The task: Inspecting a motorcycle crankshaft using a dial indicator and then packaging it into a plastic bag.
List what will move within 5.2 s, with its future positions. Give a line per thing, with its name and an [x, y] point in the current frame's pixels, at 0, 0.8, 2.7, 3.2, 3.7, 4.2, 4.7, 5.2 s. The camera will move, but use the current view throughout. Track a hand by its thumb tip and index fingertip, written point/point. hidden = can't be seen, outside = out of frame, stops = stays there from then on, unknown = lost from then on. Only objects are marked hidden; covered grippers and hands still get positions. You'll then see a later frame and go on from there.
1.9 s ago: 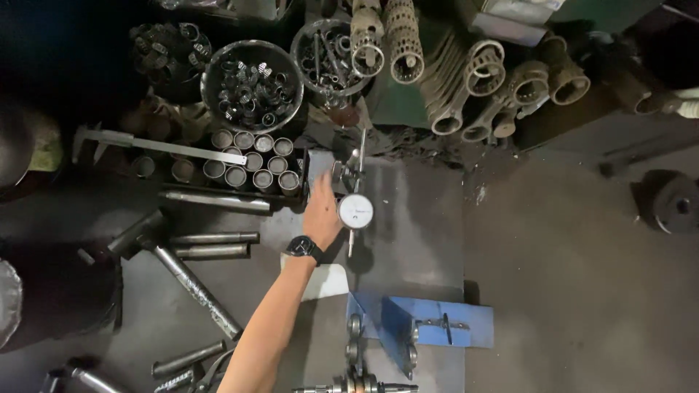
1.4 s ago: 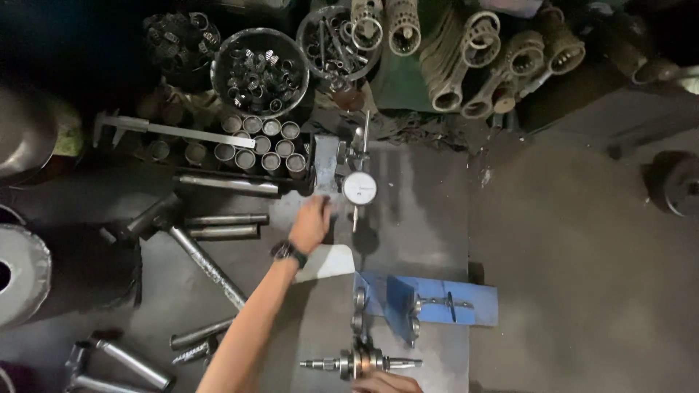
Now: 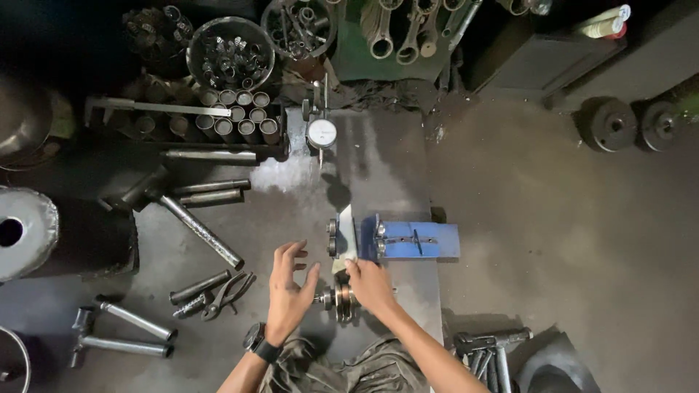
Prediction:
blue roller truing stand: [391, 240] [391, 241] [372, 192] [372, 192] [372, 192] [372, 192] hidden hidden
left hand: [317, 266]/[304, 241] [343, 249]/[329, 213] unknown
right hand: [349, 260]/[351, 269] [425, 262]/[419, 218] unknown

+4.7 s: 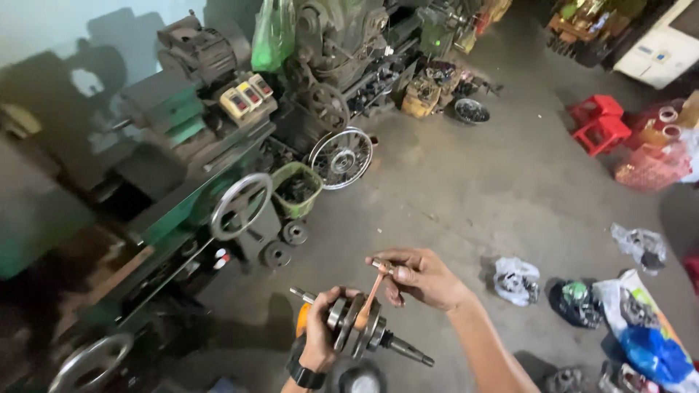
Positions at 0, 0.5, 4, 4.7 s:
motorcycle crankshaft: [358, 325] [373, 137] [391, 109] [429, 92]
green plastic bag: hidden hidden outside [424, 85]
left hand: [334, 288]/[357, 294] [356, 150]/[367, 153] outside [422, 80]/[427, 84]
right hand: [397, 269]/[372, 261] [388, 121]/[382, 127] [400, 101]/[402, 114] [440, 82]/[428, 92]

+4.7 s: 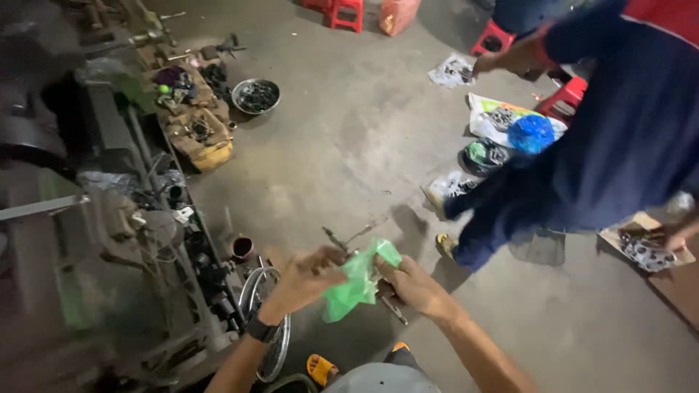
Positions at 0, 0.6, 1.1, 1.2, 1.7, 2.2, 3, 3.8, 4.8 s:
motorcycle crankshaft: [380, 284] [479, 284] [483, 327] [487, 334] [527, 335] [525, 358] [512, 360] [545, 390] hidden
green plastic bag: [358, 279] [403, 280] [449, 291] [454, 304] [539, 321] [513, 340] [500, 352] [517, 362] [507, 311]
left hand: [344, 275]/[345, 262] [394, 246]/[390, 248] [474, 311]/[470, 302] [492, 341]/[494, 335] [533, 302]/[548, 283] [540, 331]/[526, 329] [533, 365]/[518, 373] [507, 334]/[532, 346] [508, 291]/[513, 282]
right hand: [375, 257]/[380, 285] [482, 286]/[472, 296] [486, 322]/[478, 334] [488, 325]/[483, 342] [550, 350]/[530, 374] [553, 377]/[515, 382] [521, 368]/[499, 370] outside unknown

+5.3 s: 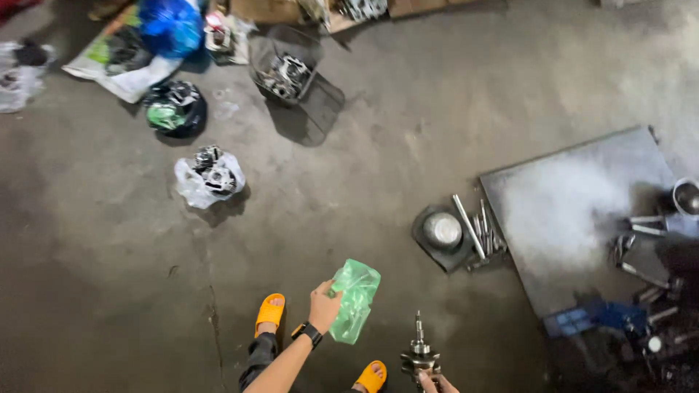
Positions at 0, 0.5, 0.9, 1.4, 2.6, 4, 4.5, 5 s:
motorcycle crankshaft: hidden [391, 311] [364, 275] [314, 234] [350, 273] [346, 277] stops
green plastic bag: [354, 299] [358, 266] [349, 260] [322, 255] [350, 264] [349, 278] stops
left hand: [340, 290]/[335, 280] [366, 265]/[365, 263] [345, 241]/[347, 248] [303, 228]/[310, 231] [346, 277]/[351, 270] [344, 259]/[345, 262] [348, 259]/[355, 254] [345, 265]/[345, 263]

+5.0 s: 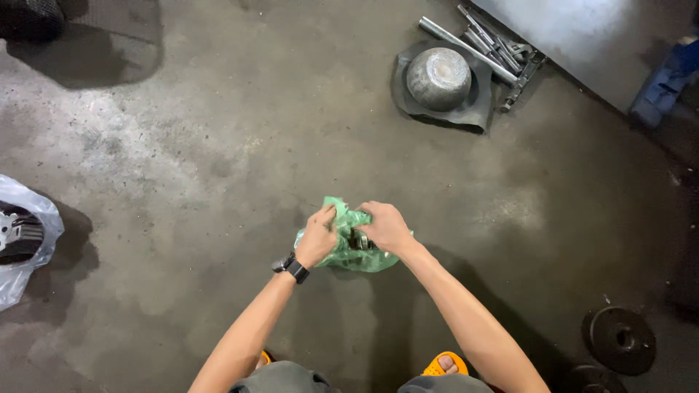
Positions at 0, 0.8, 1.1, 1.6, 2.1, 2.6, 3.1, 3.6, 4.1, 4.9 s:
green plastic bag: [353, 242] [355, 227] [362, 221] [360, 239] [348, 234] [364, 232] [367, 225] [350, 239] stops
left hand: [336, 224]/[333, 221] [339, 200]/[333, 192] [313, 223]/[313, 224] [385, 235]/[379, 186] [346, 174]/[369, 218] [363, 220]/[363, 215] [351, 235]/[360, 223] [323, 275]/[315, 215] [331, 245]/[330, 227] [360, 274]/[366, 284]
right hand: [355, 227]/[355, 213] [372, 210]/[370, 201] [426, 202]/[428, 187] [368, 204]/[359, 194] [367, 197]/[364, 192] [367, 185]/[357, 182] [356, 185]/[354, 194] [382, 232]/[390, 190] [376, 249]/[365, 228] [343, 204]/[345, 196]

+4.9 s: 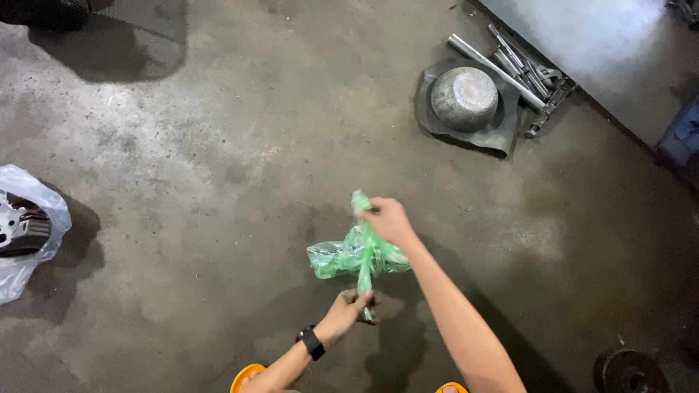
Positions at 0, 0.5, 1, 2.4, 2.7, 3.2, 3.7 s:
green plastic bag: [358, 255] [359, 255] [380, 256] [365, 254] [361, 252] [367, 260] [361, 256]
left hand: [369, 293]/[374, 303] [310, 338]/[305, 348] [371, 246]/[367, 226] [367, 256]/[366, 233] [364, 256]/[372, 239] [363, 245]/[365, 232] [364, 261]/[360, 255]
right hand: [357, 219]/[360, 211] [404, 197]/[404, 202] [370, 232]/[376, 231] [373, 230]/[374, 230] [375, 241]/[373, 232] [371, 251]/[369, 230] [385, 251]/[383, 244]

